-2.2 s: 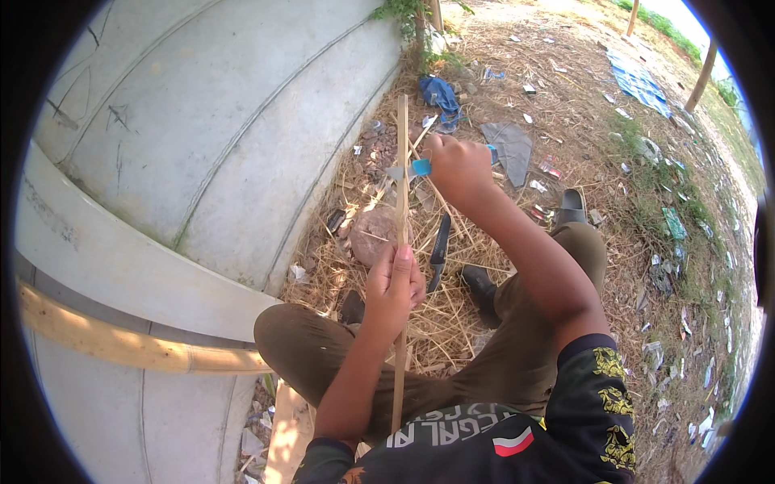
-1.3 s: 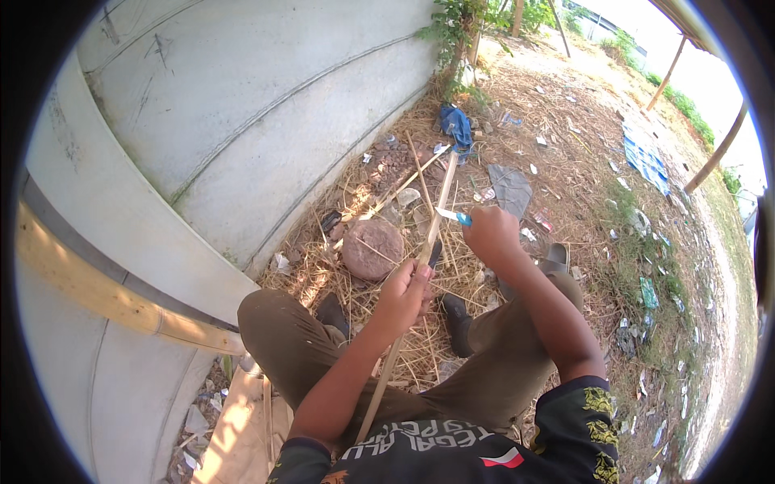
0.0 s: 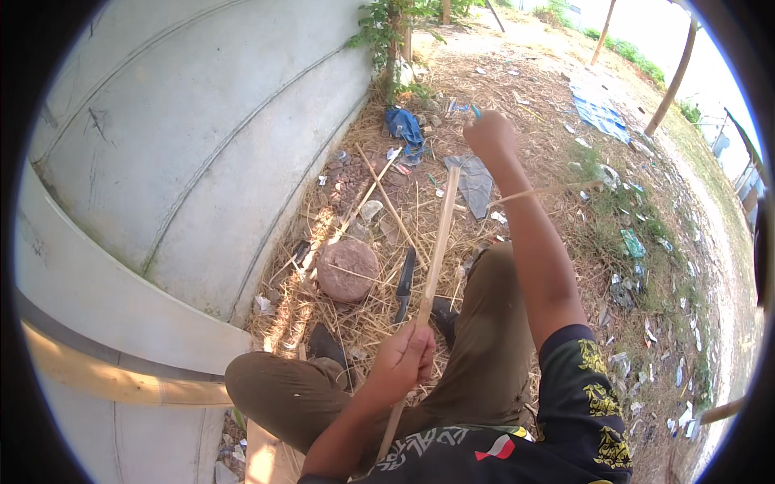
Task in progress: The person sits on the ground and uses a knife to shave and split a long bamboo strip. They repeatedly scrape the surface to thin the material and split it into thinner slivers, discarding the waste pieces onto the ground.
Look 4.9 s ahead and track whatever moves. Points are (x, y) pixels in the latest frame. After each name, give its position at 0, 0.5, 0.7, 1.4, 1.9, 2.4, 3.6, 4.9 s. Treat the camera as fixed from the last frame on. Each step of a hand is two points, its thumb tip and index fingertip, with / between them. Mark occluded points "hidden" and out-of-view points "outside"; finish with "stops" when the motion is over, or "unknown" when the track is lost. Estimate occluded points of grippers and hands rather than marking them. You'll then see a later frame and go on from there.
knife with blue handle: (477, 113) (403, 230) (410, 207) (476, 135) (405, 226) (406, 198) (388, 217) (432, 167)
narrow bamboo strip: (424, 312) (384, 291) (391, 298) (421, 317) (381, 311) (390, 317) (372, 309) (385, 314)
left hand: (428, 329)/(434, 347) (386, 299)/(394, 315) (391, 303)/(397, 321) (414, 331)/(414, 351) (383, 321)/(389, 337) (394, 329)/(398, 347) (361, 316)/(375, 328) (379, 322)/(387, 334)
right hand: (471, 129)/(475, 135) (419, 225)/(422, 227) (424, 208)/(427, 211) (471, 157)/(471, 162) (423, 229)/(426, 229) (431, 205)/(431, 206) (404, 211)/(407, 211) (451, 182)/(452, 184)

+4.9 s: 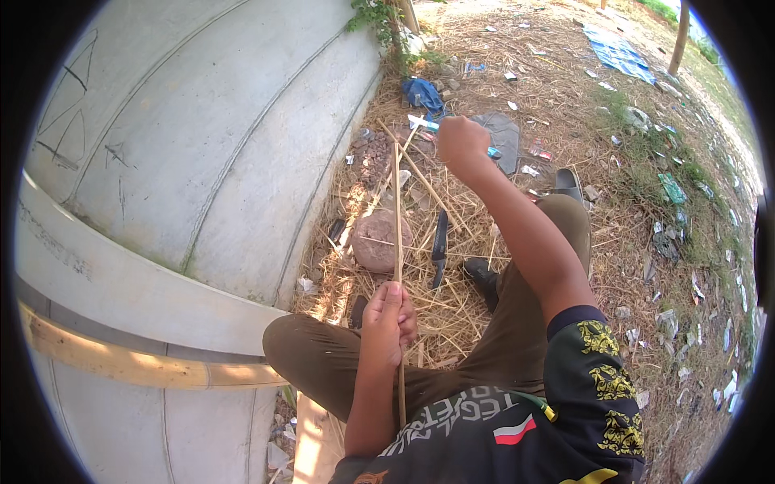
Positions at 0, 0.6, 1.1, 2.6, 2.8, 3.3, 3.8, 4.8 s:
knife with blue handle: (434, 126) (392, 227) (440, 130) (423, 193) (397, 241) (450, 142) (399, 212) (412, 168)
narrow bamboo strip: (398, 276) (382, 274) (407, 283) (403, 276) (387, 277) (407, 282) (390, 281) (396, 283)
left hand: (393, 284)/(403, 296) (379, 280)/(389, 297) (402, 288)/(411, 305) (404, 282)/(409, 299) (390, 281)/(395, 298) (406, 291)/(415, 309) (387, 286)/(403, 304) (397, 294)/(410, 309)
right hand: (456, 137)/(459, 139) (410, 219)/(414, 217) (453, 145)/(452, 144) (443, 201)/(443, 202) (417, 233)/(419, 233) (460, 157)/(463, 163) (420, 210)/(422, 209) (440, 171)/(441, 173)

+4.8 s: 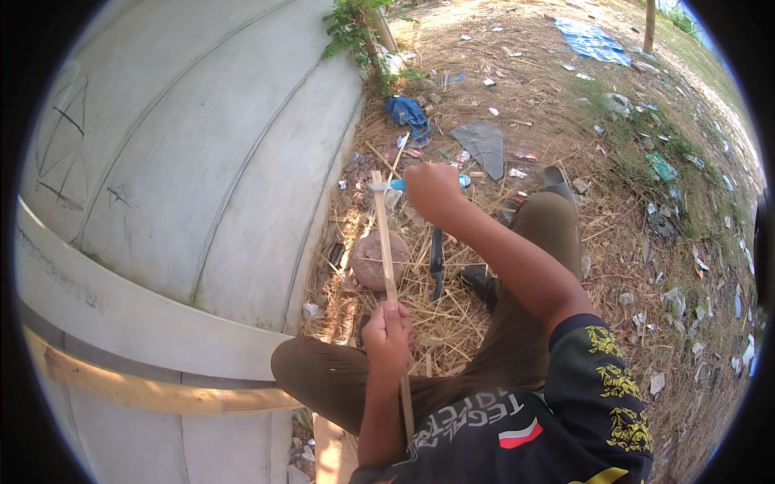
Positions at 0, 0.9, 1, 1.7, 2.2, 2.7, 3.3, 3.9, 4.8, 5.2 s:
knife with blue handle: (398, 185) (391, 204) (389, 196) (398, 223) (394, 209) (411, 198) (445, 137) (391, 227) (398, 220) (396, 211)
narrow bamboo strip: (391, 295) (391, 295) (391, 294) (393, 293) (395, 297) (403, 298) (401, 309) (392, 310) (400, 312) (401, 317)
left hand: (393, 305)/(407, 319) (395, 302)/(405, 319) (393, 300)/(404, 317) (393, 301)/(406, 316) (404, 308)/(413, 324) (409, 307)/(417, 322) (405, 320)/(416, 336) (391, 317)/(405, 335) (400, 322)/(412, 337) (406, 328)/(414, 344)
right hand: (425, 184)/(426, 186) (411, 205)/(412, 206) (409, 197)/(410, 198) (416, 218)/(421, 219) (419, 201)/(421, 202) (428, 199)/(434, 200) (451, 159)/(454, 162) (419, 227)/(418, 228) (425, 219)/(425, 219) (423, 212)/(421, 212)

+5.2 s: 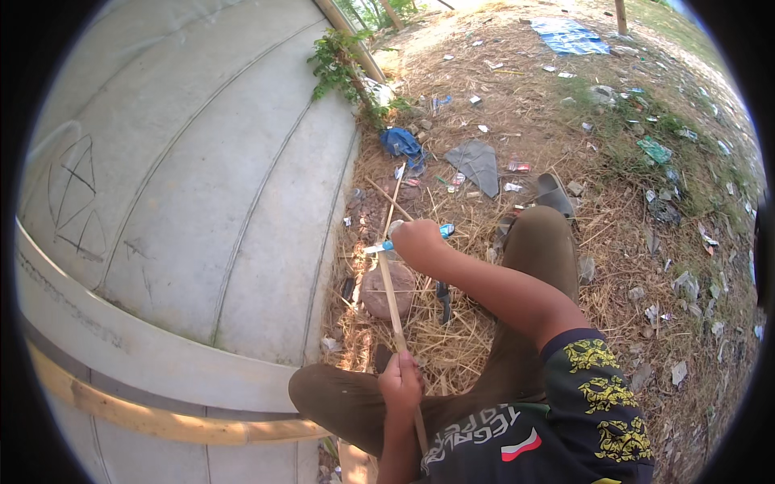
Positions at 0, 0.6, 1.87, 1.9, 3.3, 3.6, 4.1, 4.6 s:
knife with blue handle: (389, 246) (378, 276) (377, 285) (375, 289) (378, 269) (374, 283) (408, 194) (371, 298)
narrow bamboo strip: (401, 345) (376, 323) (374, 324) (371, 326) (362, 321) (373, 323) (402, 330) (366, 325)
left hand: (406, 354)/(416, 368) (382, 325)/(394, 342) (377, 330)/(392, 345) (375, 330)/(390, 345) (371, 326)/(384, 340) (369, 324)/(380, 326) (401, 337)/(407, 343) (368, 330)/(377, 336)
right hand: (414, 243)/(413, 244) (397, 277)/(400, 275) (394, 280)/(398, 279) (393, 282)/(397, 282) (384, 265)/(390, 262) (389, 274)/(393, 273) (419, 203)/(420, 205) (380, 288)/(382, 284)

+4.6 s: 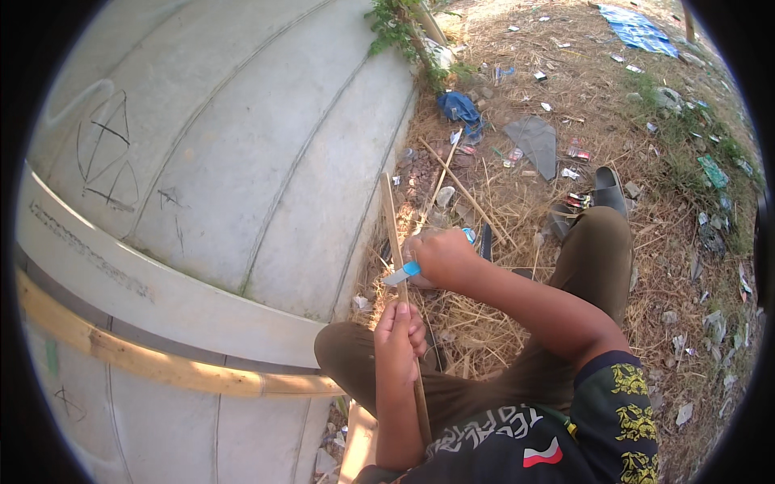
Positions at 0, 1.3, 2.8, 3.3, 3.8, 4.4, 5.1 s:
knife with blue handle: (412, 269) (482, 162) (622, 121) (583, 119) (549, 121) (534, 142) (577, 141)
narrow bamboo strip: (403, 300) (389, 329) (484, 315) (358, 34) (487, 154) stops
left hand: (404, 304)/(411, 311) (373, 341)/(389, 332) (463, 353)/(470, 369) (306, 79)/(297, 79) (371, 319)/(368, 321) (451, 441)/(429, 442) (420, 434)/(418, 441)
right hand: (422, 259)/(426, 255) (467, 165)/(479, 173) (592, 104)/(598, 118) (552, 108)/(560, 121) (520, 126)/(533, 136) (510, 146)/(529, 163) (549, 140)/(565, 157)

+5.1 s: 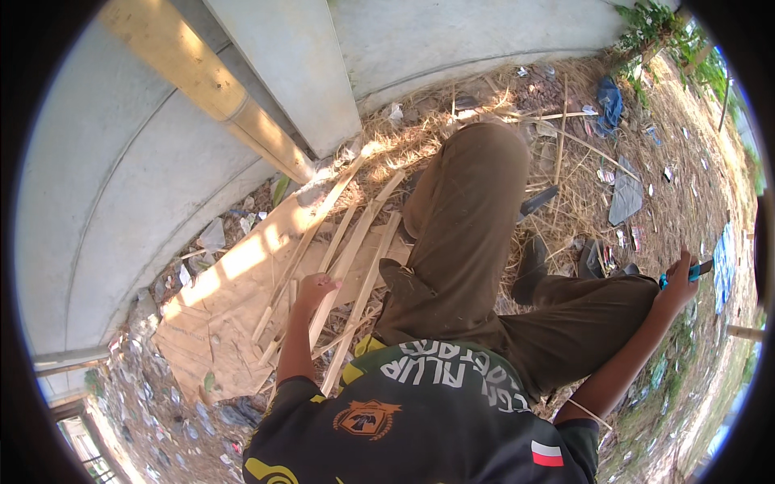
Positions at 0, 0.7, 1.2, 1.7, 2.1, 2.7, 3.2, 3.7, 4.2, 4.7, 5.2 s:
knife with blue handle: (693, 273) (695, 278) (694, 278) (707, 198) (625, 139) (620, 143) (620, 127) (601, 119) (583, 143) (584, 148) (588, 152)
wide bamboo slat: (338, 276) (296, 127) (299, 116) (452, 37) (630, 72) (629, 96) (629, 88) (591, 56) (553, 72) (554, 77) (556, 79)
left hand: (338, 284)/(329, 288) (299, 98)/(291, 112) (301, 95)/(293, 104) (478, 23)/(457, 12) (650, 83)/(643, 71) (651, 120)/(642, 116) (630, 112)/(624, 111) (615, 95)/(605, 86) (577, 105)/(568, 103) (575, 112)/(565, 112) (579, 119)/(572, 114)
right hand: (685, 246)/(680, 265) (688, 251)/(684, 270) (688, 250)/(682, 269) (688, 175)/(690, 198) (609, 124)/(598, 100) (616, 123)/(598, 120) (619, 107)/(603, 102) (598, 101)/(578, 102) (569, 129)/(560, 140) (570, 139)/(560, 146) (569, 140)/(561, 146)

